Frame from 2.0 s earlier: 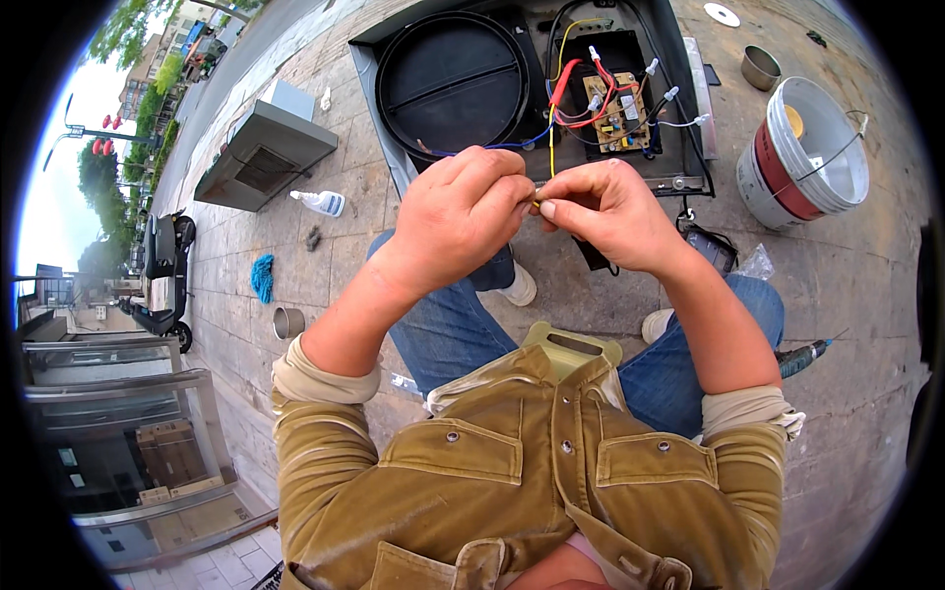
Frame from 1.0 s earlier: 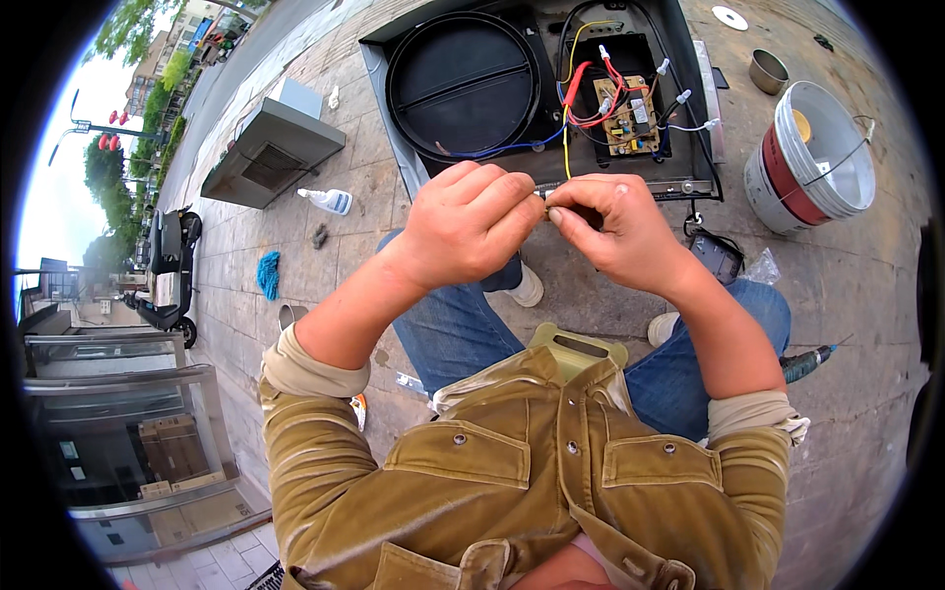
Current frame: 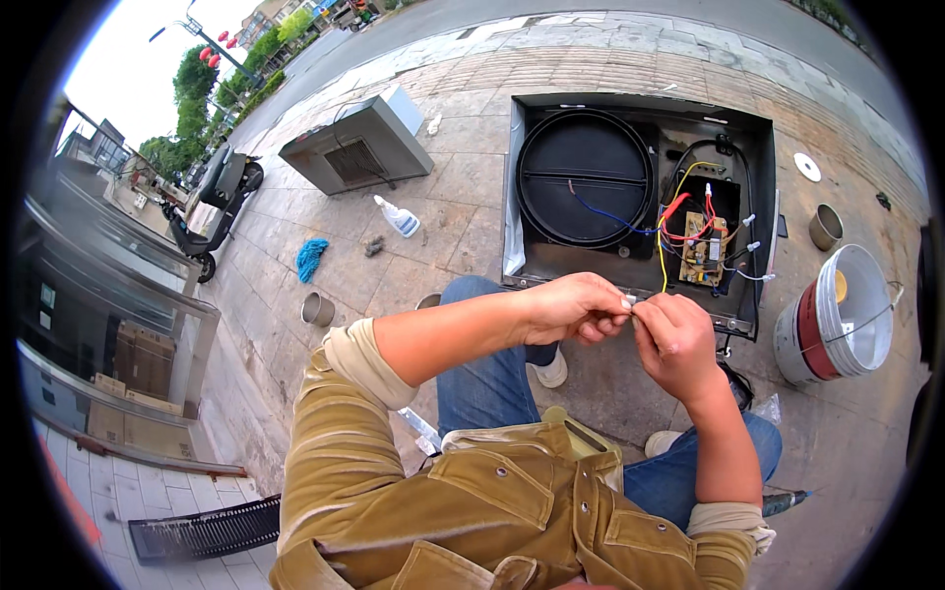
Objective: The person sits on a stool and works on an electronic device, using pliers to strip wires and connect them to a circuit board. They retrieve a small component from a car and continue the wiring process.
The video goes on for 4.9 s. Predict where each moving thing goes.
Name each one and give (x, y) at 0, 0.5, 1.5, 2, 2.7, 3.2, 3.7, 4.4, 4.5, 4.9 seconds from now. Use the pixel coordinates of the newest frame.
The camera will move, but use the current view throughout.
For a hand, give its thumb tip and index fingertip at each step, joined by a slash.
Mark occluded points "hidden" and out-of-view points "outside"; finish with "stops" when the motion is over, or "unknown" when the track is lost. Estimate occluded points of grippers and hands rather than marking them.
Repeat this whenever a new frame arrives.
black box capacitor with leads: hidden hidden (654, 343) (654, 341) hidden hidden hidden (641, 346) (649, 337) (645, 324)
yellow wire: (663, 271) (663, 268) (658, 269) (662, 268) (653, 264) (662, 268) (661, 268) (657, 268) (664, 257) (669, 252)
left hand: (633, 304)/(621, 319) (638, 311)/(630, 308) (635, 317)/(627, 302) (636, 324)/(629, 302) (620, 313)/(622, 292) (630, 310)/(621, 325) (623, 316)/(625, 305) (614, 298)/(616, 294) (624, 291)/(629, 285) (642, 288)/(639, 267)
right hand: (639, 319)/(638, 313) (645, 317)/(644, 307) (653, 315)/(650, 309) (651, 315)/(652, 311) (644, 314)/(642, 307) (642, 318)/(638, 309) (642, 320)/(638, 310) (631, 314)/(630, 304) (640, 305)/(639, 292) (656, 294)/(662, 281)

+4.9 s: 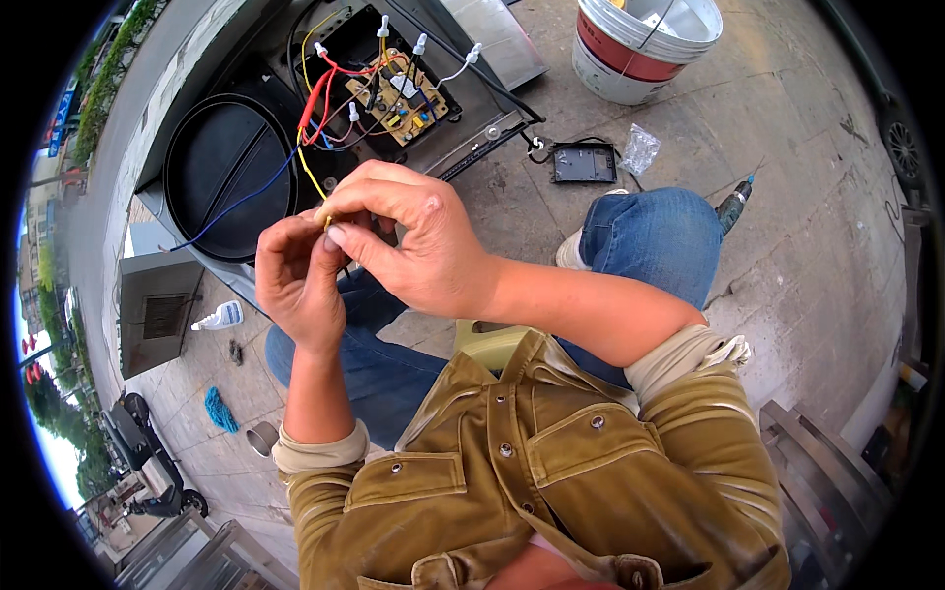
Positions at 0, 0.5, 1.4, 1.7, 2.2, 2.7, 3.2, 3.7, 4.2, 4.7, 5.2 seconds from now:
black box capacitor with leads: (376, 259) (365, 243) (389, 213) (378, 219) (337, 230) (305, 229) (273, 228) (262, 239) (283, 222) hidden hidden
wire stripper pliers: hidden hidden hidden hidden hidden hidden (364, 221) (355, 222) (344, 189) (314, 224) (379, 171)
small white crimp cap: hidden hidden hidden (650, 71) (337, 175) (322, 184) (218, 172) (204, 183) (229, 167) (241, 171) (290, 178)
yellow wire: (312, 176) (300, 190) (314, 180) (307, 170) (287, 177) (266, 187) (238, 193) (233, 195) (258, 178) (272, 178) (257, 166)
left hand: (332, 235)/(309, 221) (307, 250)/(283, 238) (342, 213)/(322, 207) (351, 206)/(343, 195) (328, 215)/(319, 208) (315, 217)/(294, 189) (226, 201)/(215, 171) (214, 207)/(201, 183) (237, 190)/(226, 167) (248, 193)/(239, 170) (286, 198)/(274, 183)
right hand: (336, 235)/(326, 218) (578, 163)/(579, 160) (602, 162)/(606, 161) (651, 71)/(652, 68) (339, 170)/(339, 156) (322, 188)/(325, 168) (374, 221)/(372, 199) (369, 230)/(360, 221) (386, 294)/(387, 267) (322, 322)/(322, 250) (362, 259)/(354, 210)

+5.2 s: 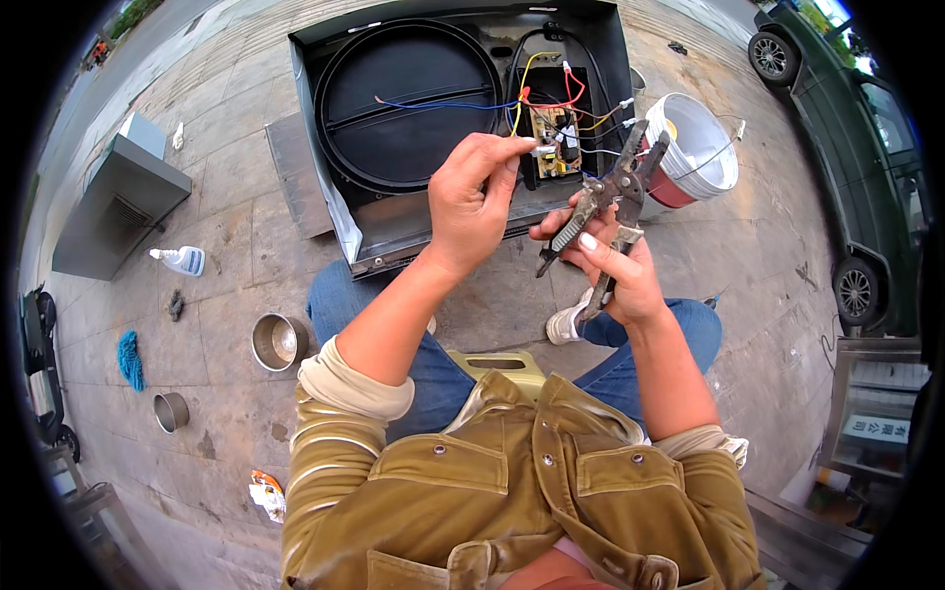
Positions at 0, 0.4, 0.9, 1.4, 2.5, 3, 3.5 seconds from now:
black box capacitor with leads: hidden hidden hidden hidden (537, 220) (479, 184) (500, 209)
wire stripper pliers: (616, 190) (579, 180) (574, 181) (574, 184) (605, 185) (523, 232) hidden
small white crimp cap: (543, 149) (565, 184) (567, 187) (568, 190) (565, 182) (472, 120) (496, 137)
yellow wire: (517, 118) (516, 135) (516, 140) (516, 145) (519, 143) (500, 126) (513, 140)
left hand: (515, 158)/(529, 142) (533, 193)/(552, 175) unknown
right hand: (585, 238)/(571, 203) (563, 218)/(542, 207) (549, 220)/(544, 215) (550, 224)/(542, 211) (570, 223)/(584, 189) (525, 246)/(537, 181) (532, 213)/(544, 171)

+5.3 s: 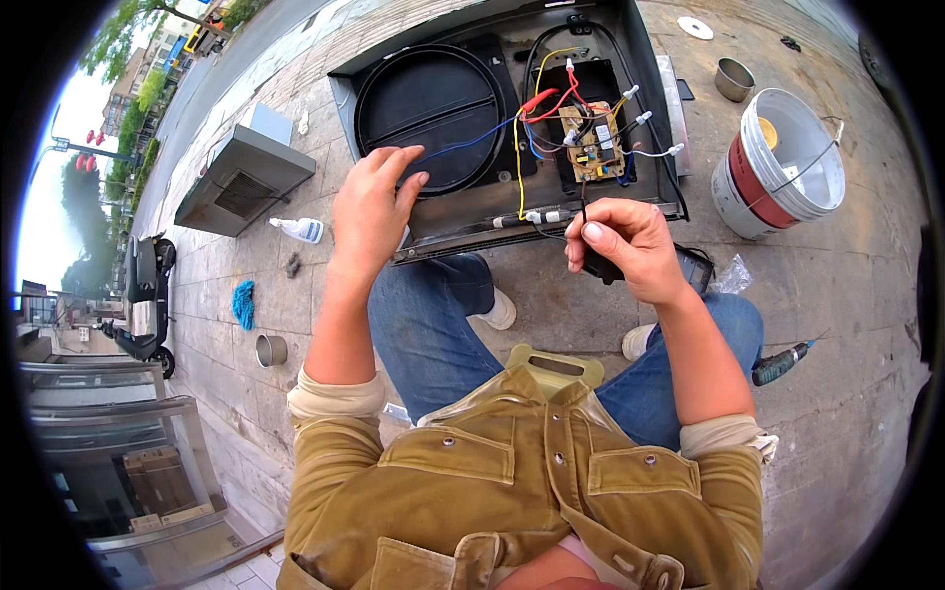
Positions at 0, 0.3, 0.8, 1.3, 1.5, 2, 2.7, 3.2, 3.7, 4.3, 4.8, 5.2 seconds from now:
black box capacitor with leads: (601, 264) (605, 261) (592, 250) (582, 249) (585, 250) (586, 254) (587, 252) (585, 254) (586, 247) (574, 252) stops
blue wire: (467, 143) (467, 143) (463, 140) (541, 162) (550, 168) (556, 171) (555, 168) (554, 175) (554, 171) (559, 173) (547, 181) hidden
left hand: (421, 176)/(417, 156) (448, 158)/(447, 135) (429, 159)/(428, 135) (543, 234)/(549, 223) (551, 230)/(554, 215) (518, 177)/(520, 170) (556, 209)/(553, 200) (552, 213)/(558, 203) (551, 216)/(567, 205) (544, 224)/(555, 198) (557, 202)/(548, 199) (628, 157)/(624, 138)
right hand: (583, 232)/(567, 237) (587, 216)/(569, 207) (580, 207)/(566, 203) (577, 209)/(563, 200) (574, 211)/(563, 204) (576, 213)/(568, 212) (578, 214)/(567, 208) (572, 219)/(565, 220) (576, 226)/(570, 222) (574, 227)/(571, 223) (561, 245)/(559, 236) (572, 237)/(570, 230)

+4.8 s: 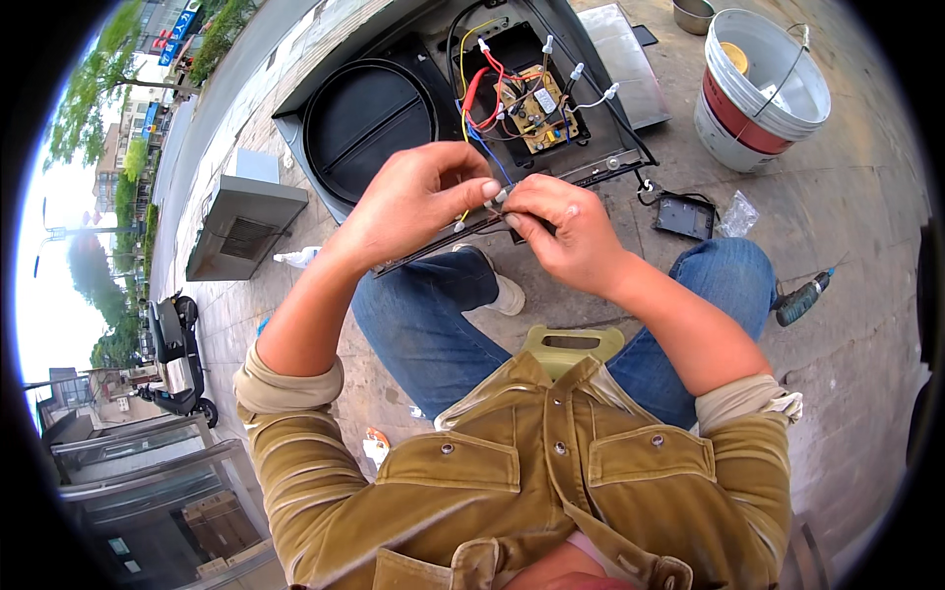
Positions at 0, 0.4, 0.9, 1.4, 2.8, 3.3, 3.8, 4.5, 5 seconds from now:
black box capacitor with leads: (518, 233) (521, 228) (576, 185) (578, 191) (576, 194) (579, 194) (583, 186) (596, 183) (586, 184)
blue wire: (495, 161) hidden hidden hidden hidden hidden (526, 140) (537, 128) (553, 141)
thin grey-brown wire: hidden (578, 107) (565, 111) (559, 116) hidden hidden (465, 116) (468, 125) (546, 95)
left hand: (490, 181)/(483, 180) (563, 113)/(555, 96) (553, 128)/(553, 116) (550, 116)/(555, 108) (550, 131)/(544, 123) (543, 143)/(549, 124) (456, 95)/(455, 89) (444, 130)/(440, 117) (520, 80)/(518, 70)
right hand: (513, 223)/(507, 214) (522, 212)/(518, 205) (574, 123)/(566, 120) (565, 125)/(559, 123) (572, 139)/(568, 127) (569, 141)/(563, 132) (575, 129)/(570, 121) (592, 111)/(583, 104) (577, 119)/(568, 116)

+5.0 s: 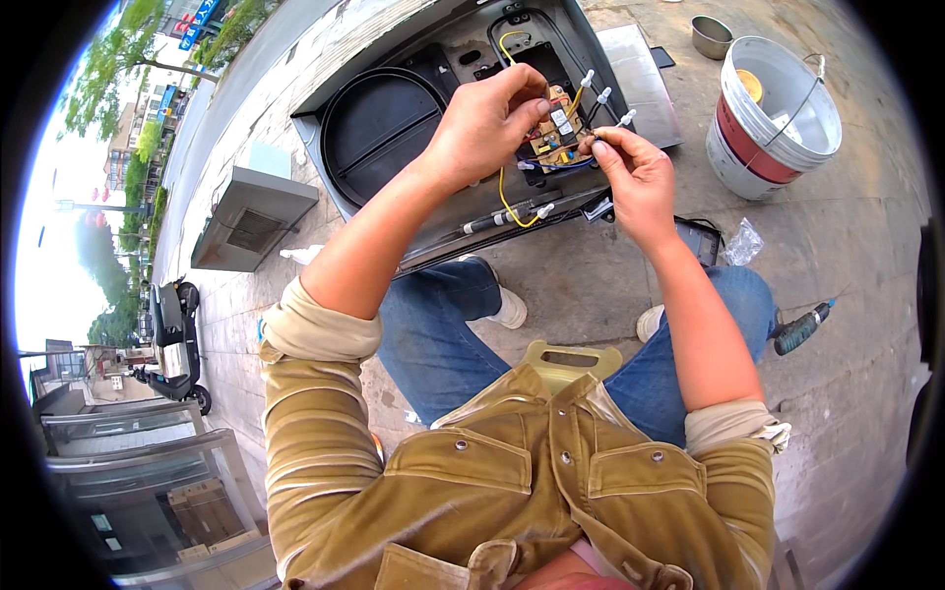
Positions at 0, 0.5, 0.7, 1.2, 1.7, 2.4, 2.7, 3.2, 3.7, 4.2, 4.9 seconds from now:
black box capacitor with leads: (598, 208) (602, 186) (598, 182) hidden hidden hidden hidden hidden hidden hidden hidden
blue wire: (569, 164) (555, 136) (551, 136) (564, 163) (561, 147) (544, 165) (544, 168) (543, 171) (543, 174) (536, 171) (539, 164)
thin grey-brown wire: (565, 118) (493, 154) (497, 137) (578, 116) (554, 99) (550, 99) (555, 101) (549, 110) hidden hidden hidden
left hand: (542, 102)/(540, 91) (465, 139)/(469, 133) (469, 114)/(473, 108) (572, 111)/(572, 105) (559, 112)/(554, 102) (539, 105)/(544, 95) (546, 104)/(549, 91) (534, 104)/(557, 94) (527, 111)/(536, 100) (536, 128)/(531, 137) (538, 120)/(534, 123)
right hand: (594, 144)/(585, 139) (611, 112)/(601, 100) (603, 111)/(597, 104) (589, 111)/(582, 104) (563, 101)/(554, 100) (554, 105)/(541, 105) (555, 108)/(543, 109) (553, 116)/(540, 116) (548, 121)/(547, 114) (558, 135)/(545, 121) (558, 129)/(550, 114)

